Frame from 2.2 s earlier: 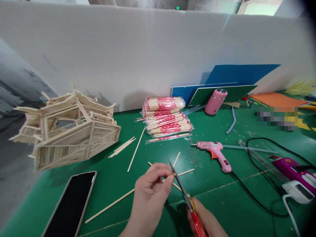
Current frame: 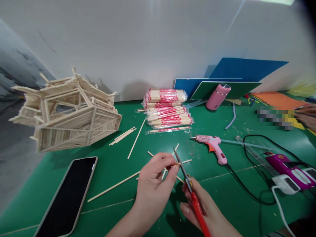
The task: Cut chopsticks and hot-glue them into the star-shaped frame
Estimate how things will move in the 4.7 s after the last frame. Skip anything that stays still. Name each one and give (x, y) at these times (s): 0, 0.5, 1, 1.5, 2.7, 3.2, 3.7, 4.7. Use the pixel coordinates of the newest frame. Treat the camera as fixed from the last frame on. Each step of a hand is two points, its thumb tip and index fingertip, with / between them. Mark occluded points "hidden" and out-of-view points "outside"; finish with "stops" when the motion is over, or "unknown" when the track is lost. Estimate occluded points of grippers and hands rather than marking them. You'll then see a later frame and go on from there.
red and yellow scissors: (191, 190) (188, 184) (188, 184) (188, 184) (186, 227) (183, 211) (181, 199) (183, 201)
short chopstick piece: (179, 164) (176, 164) (175, 166) (175, 165) (172, 193) (170, 180) (167, 173) (171, 181)
left hand: (177, 167)/(181, 171) (175, 165)/(177, 171) (178, 168)/(180, 174) (174, 168)/(179, 173) (171, 203)/(177, 211) (169, 186)/(175, 189) (167, 176)/(168, 187) (169, 184)/(172, 196)
right hand: (179, 205)/(180, 190) (177, 199)/(180, 187) (182, 207)/(183, 180) (182, 206)/(181, 184) outside unknown

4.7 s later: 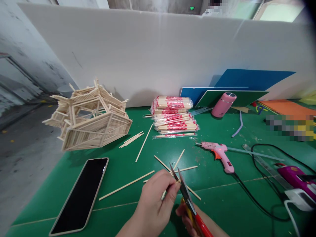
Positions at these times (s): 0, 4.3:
short chopstick piece: (179, 182) (178, 188)

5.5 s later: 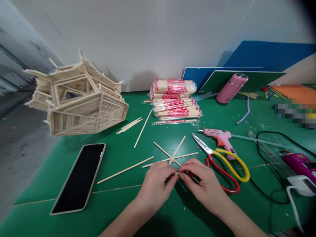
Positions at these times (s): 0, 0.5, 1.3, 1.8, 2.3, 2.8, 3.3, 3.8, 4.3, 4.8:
pink hot glue gun: (222, 138) (222, 138) (222, 138) (228, 132) (227, 144) (212, 166) (210, 166) (210, 167) (209, 170) (207, 173)
short chopstick piece: (177, 174) (177, 175) (180, 180) (181, 183) (181, 183) (174, 173) hidden hidden hidden hidden
left hand: (177, 175)/(178, 180) (175, 175)/(177, 179) (176, 185)/(182, 183) (175, 187)/(181, 185) (176, 186)/(181, 186) (171, 174)/(174, 176) (172, 182)/(173, 183) stops
right hand: (183, 176)/(178, 176) (182, 176)/(176, 177) (228, 147)/(228, 145) (230, 143)/(232, 142) (221, 159)/(219, 157) (213, 181)/(206, 176) (209, 183)/(204, 177) (209, 183)/(204, 181) (210, 188)/(206, 178) (207, 189)/(201, 174)

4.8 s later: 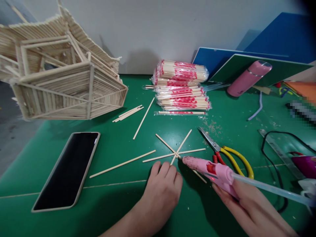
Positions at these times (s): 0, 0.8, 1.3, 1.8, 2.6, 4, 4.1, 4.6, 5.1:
pink hot glue gun: (218, 173) (218, 174) (219, 174) (219, 173) (214, 171) (221, 160) (226, 156) (245, 137) (242, 140)
left hand: (175, 181)/(177, 180) (174, 182)/(177, 181) (175, 181)/(177, 180) (175, 182)/(177, 181) (175, 182)/(177, 180) (175, 180)/(177, 180) (175, 179)/(177, 180) (178, 163)/(178, 167) (179, 159)/(179, 161)
right hand: (217, 191)/(209, 173) (216, 192)/(207, 172) (218, 193)/(210, 175) (218, 194)/(210, 175) (214, 189)/(206, 180) (217, 178)/(212, 171) (222, 172)/(219, 166) (246, 148)/(249, 145) (216, 155)/(215, 143)

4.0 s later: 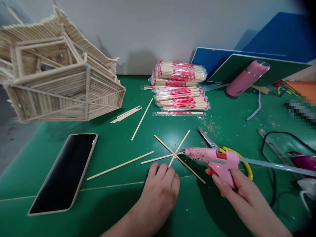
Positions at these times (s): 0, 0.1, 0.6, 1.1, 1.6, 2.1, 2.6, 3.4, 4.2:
pink hot glue gun: (220, 161) (225, 157) (245, 138) (240, 141) stops
left hand: (174, 182)/(176, 181) (174, 181)/(176, 181) (176, 164)/(177, 168) (178, 160)/(177, 163) (173, 161)/(173, 162) (174, 159)/(173, 164) stops
right hand: (216, 179)/(211, 172) (221, 174)/(218, 167) (245, 148)/(248, 145) (215, 155)/(214, 144) (187, 163)/(184, 159) (187, 162)/(185, 165) (180, 162)/(182, 161) (179, 160)/(182, 159) (181, 160)/(182, 162)

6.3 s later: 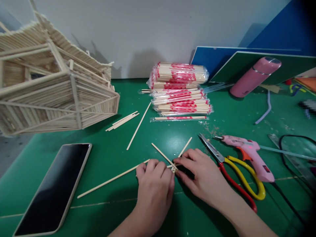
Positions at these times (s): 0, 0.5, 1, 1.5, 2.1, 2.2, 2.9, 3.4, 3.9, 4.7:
star-shaped chopstick frame: (173, 166) (173, 165) (174, 166) (174, 166) (175, 163) (175, 159) (174, 174) stops
short chopstick piece: (174, 171) (174, 170) (175, 172) (175, 172) (175, 168) (176, 164) (175, 179) stops
left hand: (170, 173)/(172, 179) (169, 176)/(172, 181) (172, 172)/(171, 178) (173, 174)/(173, 180) (173, 168)/(172, 175) (174, 164)/(173, 170) (173, 182)/(172, 183) (171, 180)/(172, 187) stops
right hand: (180, 170)/(174, 165) (179, 169)/(173, 165) (186, 176)/(182, 171) (184, 175)/(184, 179) (185, 171)/(185, 174) (186, 167)/(185, 170) (185, 185)/(183, 186) (182, 180)/(179, 182) stops

